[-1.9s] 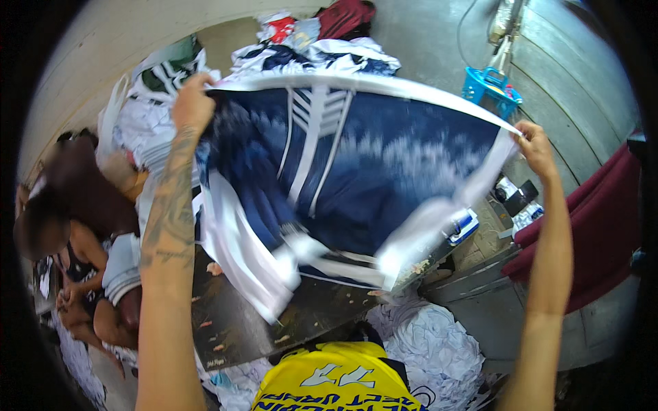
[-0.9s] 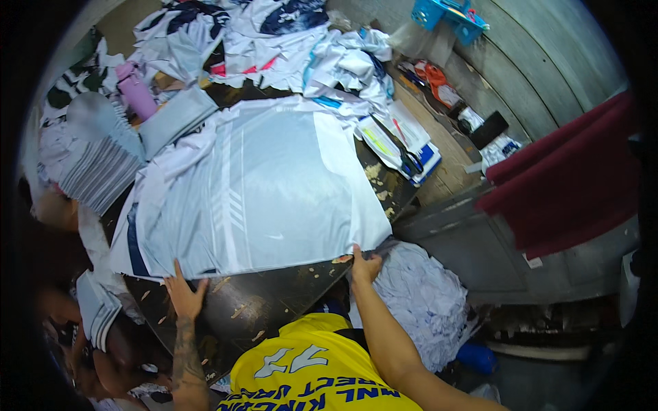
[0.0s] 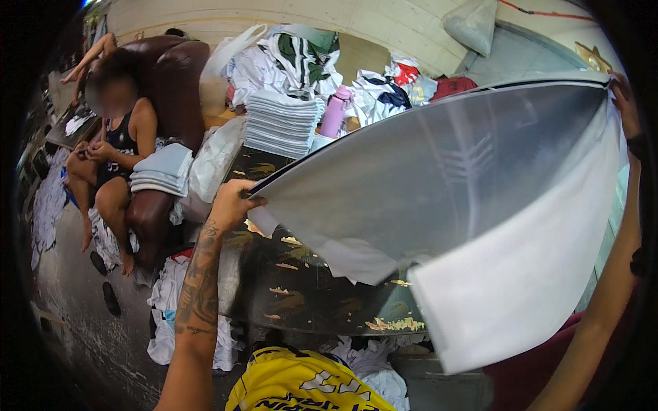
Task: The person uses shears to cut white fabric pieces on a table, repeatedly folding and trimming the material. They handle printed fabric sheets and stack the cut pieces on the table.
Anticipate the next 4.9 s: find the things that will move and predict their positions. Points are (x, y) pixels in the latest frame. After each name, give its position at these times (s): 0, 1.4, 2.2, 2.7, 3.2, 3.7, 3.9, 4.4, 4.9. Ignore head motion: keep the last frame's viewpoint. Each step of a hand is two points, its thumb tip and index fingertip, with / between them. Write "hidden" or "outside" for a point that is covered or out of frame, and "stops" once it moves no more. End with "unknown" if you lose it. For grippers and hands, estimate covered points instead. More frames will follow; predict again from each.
navy printed fabric sheet with swoosh logo and pale reverse: (473, 195) (331, 272) (310, 229) (310, 265) (306, 264) (312, 263) (311, 263) (325, 259) (325, 259)
navy printed fabric sheet with number 7 and pale reverse: (463, 170) (334, 273) hidden hidden hidden hidden hidden hidden hidden
left hand: (261, 201)/(259, 195) (101, 115)/(98, 103) (175, 272)/(178, 271) (187, 290)/(180, 284) (238, 180)/(240, 166) (237, 198)/(235, 179) (239, 202)/(236, 179) (360, 232)/(364, 221) (381, 261)/(382, 257)
right hand: (612, 80)/(611, 74) (506, 238)/(506, 236) (425, 296)/(427, 294) (414, 323)/(417, 319) (373, 259)/(374, 244) (375, 276)/(376, 264) (380, 314)/(383, 305) (429, 308)/(437, 301) (449, 314)/(453, 312)

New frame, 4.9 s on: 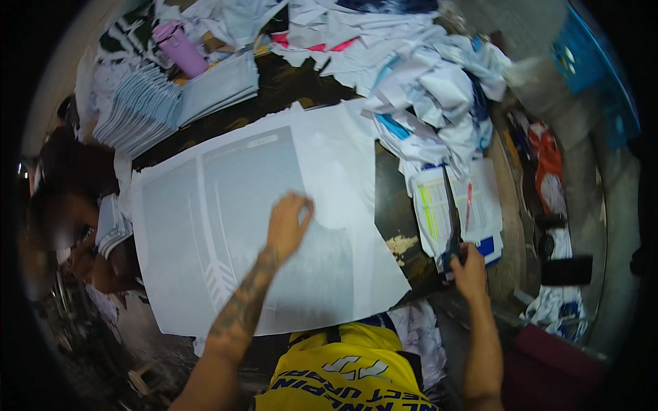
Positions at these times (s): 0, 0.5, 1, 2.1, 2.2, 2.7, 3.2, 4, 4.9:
navy printed fabric sheet with swoosh logo and pale reverse: (252, 226) (252, 226) (267, 240) (258, 236) (258, 236) (245, 239) (248, 242) (242, 225) (225, 217)
large shears with dark green handles: (453, 226) (386, 366) (354, 334) (354, 285) (362, 281) (386, 228) (383, 253) (314, 233) (309, 160)
left hand: (308, 213)/(309, 206) (335, 317)/(331, 312) (332, 321)/(334, 313) (327, 305)/(331, 294) (317, 257)/(321, 247) (346, 284)/(345, 270) (341, 294)/(343, 284) (318, 305)/(324, 298) (300, 233)/(301, 218)
right hand: (452, 258)/(462, 249) (383, 396)/(395, 391) (336, 360)/(347, 361) (341, 303)/(350, 320) (358, 308)/(370, 327) (416, 250)/(430, 235) (400, 288)/(424, 280) (306, 270)/(326, 289) (313, 179)/(338, 204)

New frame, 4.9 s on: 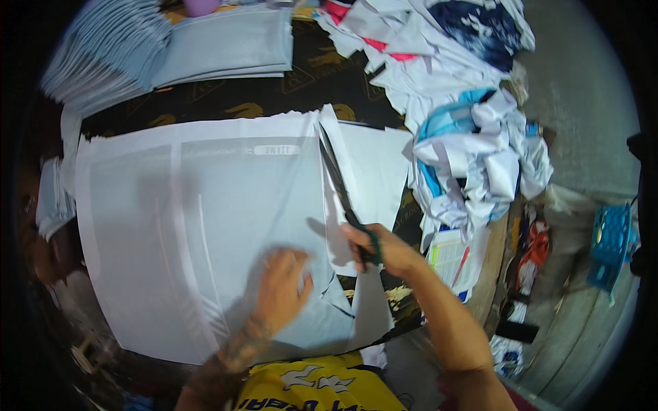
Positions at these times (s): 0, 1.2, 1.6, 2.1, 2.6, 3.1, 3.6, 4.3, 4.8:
navy printed fabric sheet with swoosh logo and pale reverse: (211, 241) (203, 240) (194, 236) (161, 234) (172, 229) (193, 234) (212, 221) (250, 232) (241, 268)
large shears with dark green handles: (347, 206) (318, 141) (284, 139) (225, 140) (176, 144) (137, 149) (290, 187) (316, 358) (253, 358)
white fabric offcut: (370, 185) (370, 185) (370, 185) (370, 185) (370, 185) (370, 185) (121, 222) (143, 269) (146, 281)
left hand: (310, 278)/(314, 261) (319, 197)/(319, 175) (329, 204)/(326, 178) (222, 216)/(216, 193) (225, 272)/(223, 259) (287, 316)/(293, 303) (356, 271)/(356, 223) (221, 341)/(224, 337) (238, 347)/(239, 348)
right hand: (346, 229)/(360, 255) (350, 171)/(374, 148) (308, 169)/(340, 143) (239, 169)/(275, 145) (189, 173)/(218, 140) (146, 176)/(171, 144) (288, 252)/(325, 242) (327, 386)/(331, 359) (263, 382)/(281, 379)

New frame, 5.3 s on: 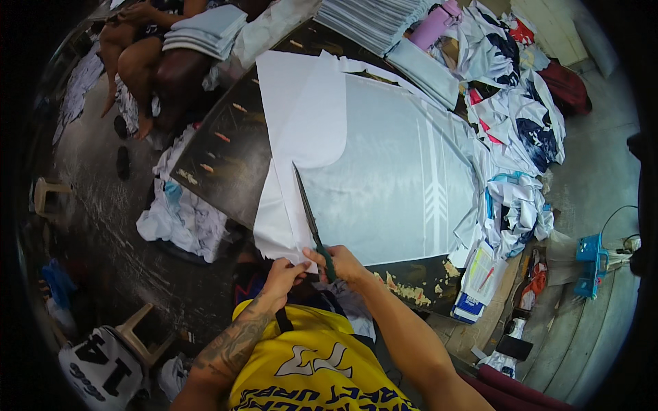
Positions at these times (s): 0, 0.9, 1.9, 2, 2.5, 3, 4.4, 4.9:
navy printed fabric sheet with swoosh logo and pale reverse: (386, 175) (379, 189) (388, 185) (391, 183) (390, 178) (391, 180) (384, 189) (384, 189)
large shears with dark green handles: (313, 226) (264, 182) (324, 210) (328, 209) (342, 179) (343, 174) (398, 230) (415, 336)
white fabric offcut: (298, 128) (303, 107) (301, 105) (300, 103) (296, 105) (291, 109) (397, 23) (469, 170)
left hand: (300, 254)/(302, 260) (283, 152)/(288, 128) (274, 157)/(280, 130) (274, 158)/(279, 131) (274, 163)/(278, 135) (273, 167)/(274, 140) (382, 35)/(382, 34) (473, 160)/(474, 151)
right hand: (306, 252)/(320, 272) (235, 174)/(216, 189) (306, 225)/(306, 252) (313, 223)/(314, 250) (331, 195)/(339, 224) (331, 186)/(341, 213) (383, 246)/(378, 265) (387, 342)/(376, 352)

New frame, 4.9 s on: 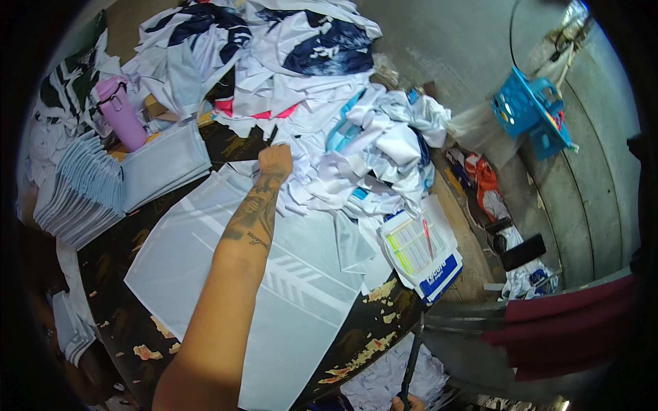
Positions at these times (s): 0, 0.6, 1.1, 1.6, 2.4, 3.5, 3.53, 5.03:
navy printed fabric sheet with swoosh logo and pale reverse: (262, 283) (248, 282) (238, 316) (238, 316) (246, 314) (232, 309) (233, 309) (262, 322)
large shears with dark green handles: (413, 362) (390, 357) (377, 372) (365, 398) (321, 386) (256, 331) (250, 325) (396, 311)
white fabric offcut: (298, 175) (307, 125) stops
left hand: (293, 157)/(285, 146) (268, 380)/(227, 373) (294, 330)/(285, 313) (258, 381)/(253, 373) (294, 400)/(289, 389) outside/(292, 401) outside/(291, 401) (252, 227)/(249, 201)
right hand: (393, 394)/(393, 406) (386, 382)/(395, 387) (385, 393)/(400, 392) outside outside/(344, 410) (258, 362)/(284, 368) (256, 360)/(281, 365) (382, 318)/(396, 299)

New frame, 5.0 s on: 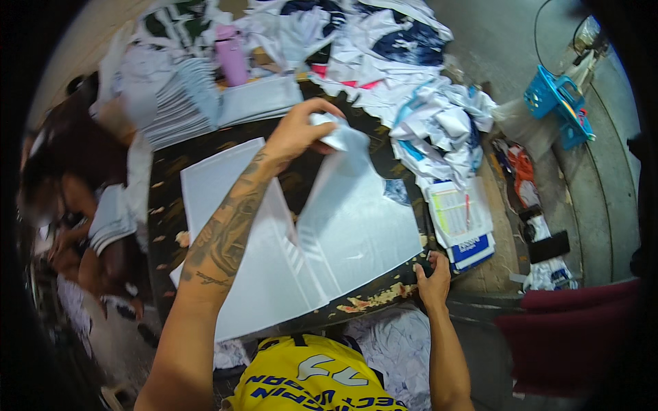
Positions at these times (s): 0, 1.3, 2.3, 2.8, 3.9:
navy printed fabric sheet with swoosh logo and pale reverse: (308, 236) (256, 245) (263, 255) (271, 261) (351, 190)
navy printed fabric sheet with number 7 and pale reverse: hidden (249, 253) (256, 258) (261, 255) (349, 188)
large shears with dark green handles: (426, 265) (429, 246) stops
left hand: (338, 127)/(339, 115) (230, 148)/(227, 142) (226, 332)/(223, 323) (215, 244)/(215, 236) (293, 239)/(290, 228)
right hand: (412, 268)/(428, 254) (315, 310)/(323, 300) (338, 273)/(336, 264) (301, 205)/(306, 202) (395, 253)/(398, 247)

